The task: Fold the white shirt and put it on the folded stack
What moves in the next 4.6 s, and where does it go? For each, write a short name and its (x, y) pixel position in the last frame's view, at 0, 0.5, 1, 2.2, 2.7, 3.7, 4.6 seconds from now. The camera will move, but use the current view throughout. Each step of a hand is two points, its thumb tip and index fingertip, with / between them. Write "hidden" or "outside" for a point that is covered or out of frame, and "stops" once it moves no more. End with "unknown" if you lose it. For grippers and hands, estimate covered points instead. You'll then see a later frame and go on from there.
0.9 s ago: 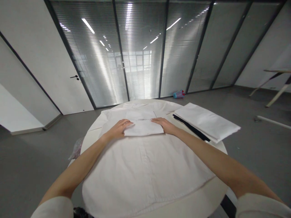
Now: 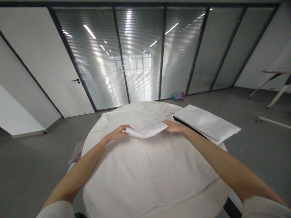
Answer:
folded white shirt: (145, 129) (142, 122) (142, 122) (142, 124) (143, 118) (140, 122) (206, 115)
left hand: (132, 133)/(133, 132) (131, 125)/(124, 116) (129, 125)/(127, 117) (135, 119)/(133, 120) (130, 122)/(134, 119) (129, 126)/(131, 124) (178, 111)/(184, 109)
right hand: (158, 129)/(157, 129) (153, 118)/(156, 121) (155, 119)/(156, 117) (147, 117)/(149, 116) (156, 119)/(151, 117) (151, 127)/(146, 122) (206, 122)/(200, 120)

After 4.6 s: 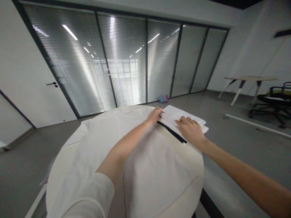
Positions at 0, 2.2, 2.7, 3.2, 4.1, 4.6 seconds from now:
left hand: (158, 115)/(163, 113) (92, 129)/(90, 128) (90, 129)/(87, 128) (90, 129)/(86, 129) (104, 127)/(101, 124) (125, 117)/(125, 115)

